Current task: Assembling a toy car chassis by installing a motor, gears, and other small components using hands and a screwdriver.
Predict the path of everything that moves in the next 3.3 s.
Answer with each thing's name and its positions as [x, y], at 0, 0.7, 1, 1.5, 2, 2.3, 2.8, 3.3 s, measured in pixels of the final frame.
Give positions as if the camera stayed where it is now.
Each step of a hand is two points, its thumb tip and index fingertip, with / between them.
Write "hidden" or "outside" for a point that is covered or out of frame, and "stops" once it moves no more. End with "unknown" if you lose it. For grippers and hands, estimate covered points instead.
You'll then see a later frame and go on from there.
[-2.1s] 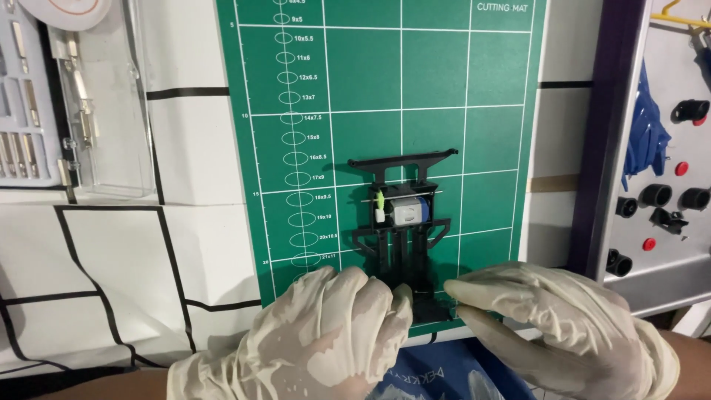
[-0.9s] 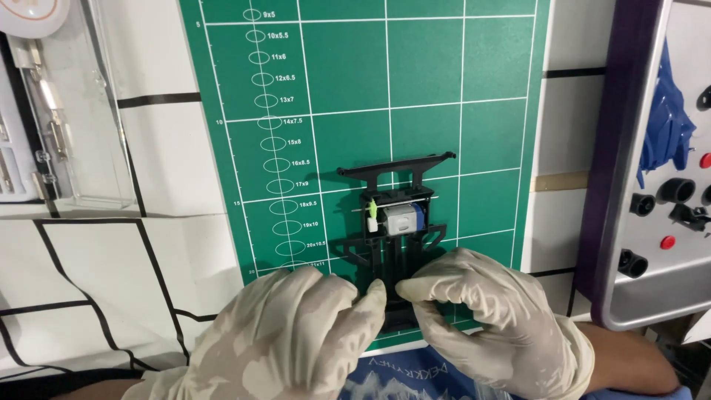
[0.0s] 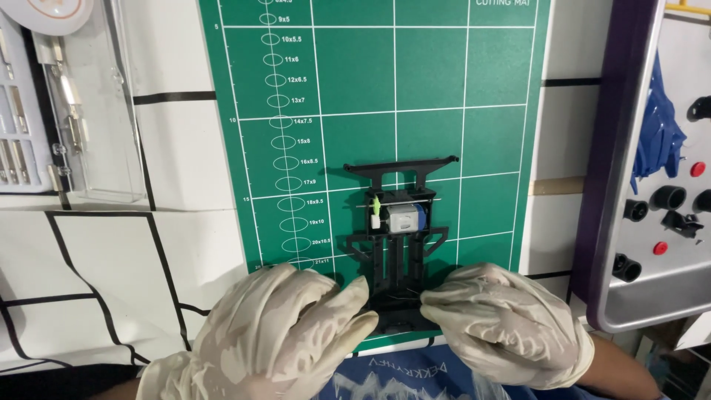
black toy car chassis with motor: [398, 242] [402, 242] [404, 254] [396, 263] [388, 306] [394, 306] [397, 303] [410, 290]
left hand: [379, 312]/[357, 290] [352, 323]/[356, 287] [302, 260]/[314, 224] [312, 273]/[323, 253] [322, 279]/[348, 260] [311, 285]/[324, 292] [335, 275]/[360, 271] [358, 283]/[374, 260]
right hand: [453, 332]/[426, 309] [494, 228]/[480, 174] [496, 273]/[527, 242] [478, 284]/[516, 259] [475, 334]/[478, 300] [421, 275]/[422, 274] [477, 280]/[490, 284] outside

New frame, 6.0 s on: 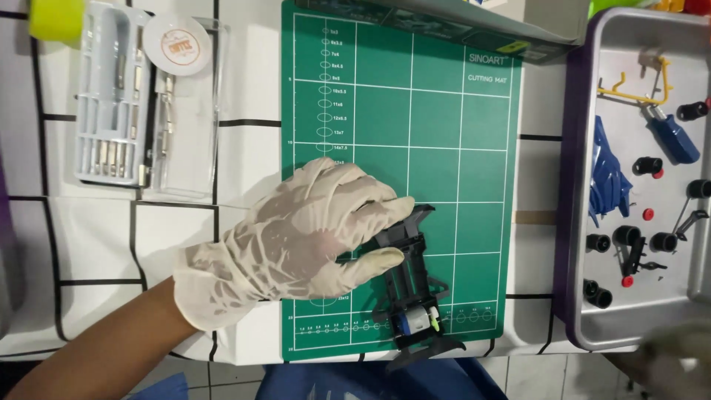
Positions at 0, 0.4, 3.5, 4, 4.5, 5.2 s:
black toy car chassis with motor: [409, 287] [406, 257] [421, 251] [424, 275] [417, 291] [427, 258]
left hand: [401, 260]/[407, 205] [391, 258]/[399, 222] unknown

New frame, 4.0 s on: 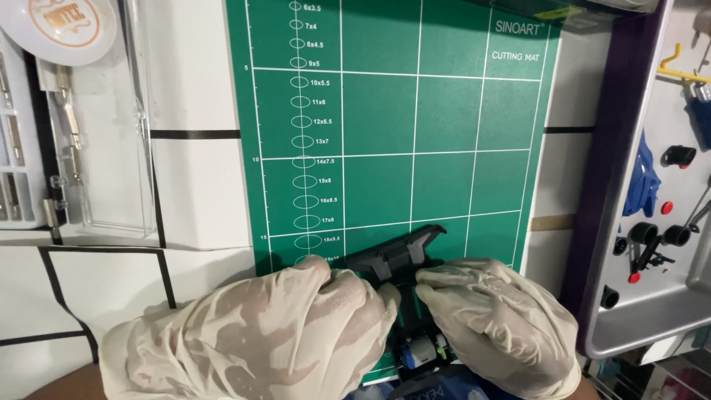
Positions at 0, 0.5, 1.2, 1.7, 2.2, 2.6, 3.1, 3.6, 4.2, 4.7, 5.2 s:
black toy car chassis with motor: [411, 314] [403, 316] [415, 297] [435, 289] [434, 277] [434, 277] [434, 276] [432, 272] [430, 257] [429, 256] [436, 266]
left hand: [391, 367]/[411, 314] [339, 276]/[341, 276] [394, 298]/[341, 253] [395, 320]/[370, 292] [387, 297]/[387, 310] [383, 294]/[374, 315] [383, 291]/[368, 317] [381, 286]/[365, 314] [380, 284]/[351, 313] [380, 282]/[361, 306] [381, 288]/[376, 292]
right hand: [449, 305]/[430, 279] [507, 326]/[464, 304] [446, 310]/[476, 268] [462, 292]/[482, 276] [427, 300]/[425, 295] [414, 296]/[413, 290] [395, 312]/[411, 290] [422, 314]/[446, 298] [393, 336]/[381, 302] [389, 342]/[388, 310] [408, 309]/[437, 312]

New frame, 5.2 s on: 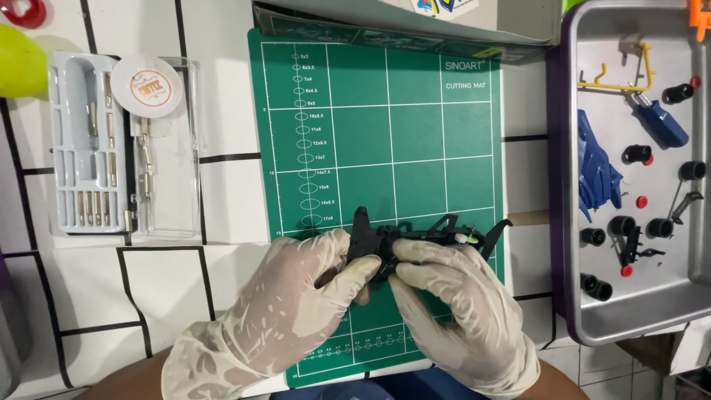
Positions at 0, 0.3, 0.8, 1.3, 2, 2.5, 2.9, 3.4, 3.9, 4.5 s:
black toy car chassis with motor: [422, 247] [418, 251] [419, 251] [424, 264] [423, 270] [424, 268] [422, 267] [428, 269] stops
black slotted plastic clip: [630, 247] [630, 247] [630, 247] [630, 247] [630, 247] [630, 247] [630, 247] [636, 245] outside [665, 262]
left hand: [375, 262]/[374, 270] [385, 276]/[377, 275] [388, 279]/[394, 271] [396, 288]/[393, 273] [395, 291]/[380, 289] [389, 280]/[359, 282] [387, 272]/[362, 267] [370, 287]/[333, 228] [325, 310]/[306, 266] [311, 301]/[292, 262]
right hand: [399, 280]/[413, 266] [496, 288]/[504, 274] [441, 298]/[417, 290] [468, 282]/[440, 283] [531, 287]/[545, 299] [655, 386]/[668, 335] unknown

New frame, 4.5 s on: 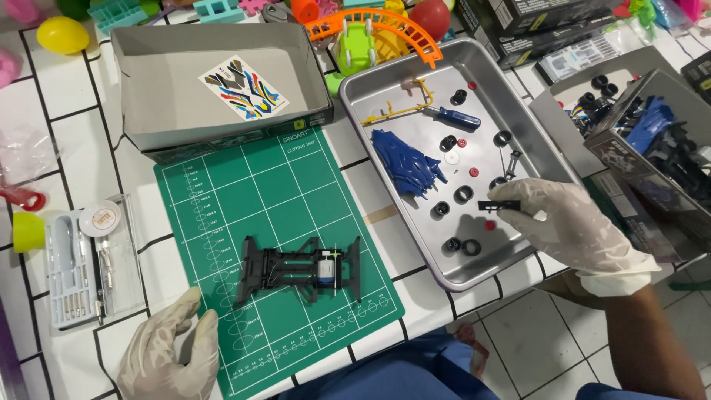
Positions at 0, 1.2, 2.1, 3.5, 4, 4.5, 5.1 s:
black toy car chassis with motor: [300, 269] [300, 269] [300, 269] [303, 273] [301, 290] [302, 282] [302, 282]
black slotted plastic clip: [499, 206] [484, 194] stops
left hand: [211, 316]/[194, 292] [251, 296]/[220, 254] [246, 303]/[221, 223] [266, 304]/[236, 244] [243, 281]/[269, 221] [243, 344]/[217, 322] outside
right hand: [502, 220]/[492, 199] [483, 197]/[469, 169] [515, 183]/[497, 167] [493, 203]/[482, 176] [491, 206]/[481, 181] [327, 335]/[325, 294] [339, 324]/[331, 289]

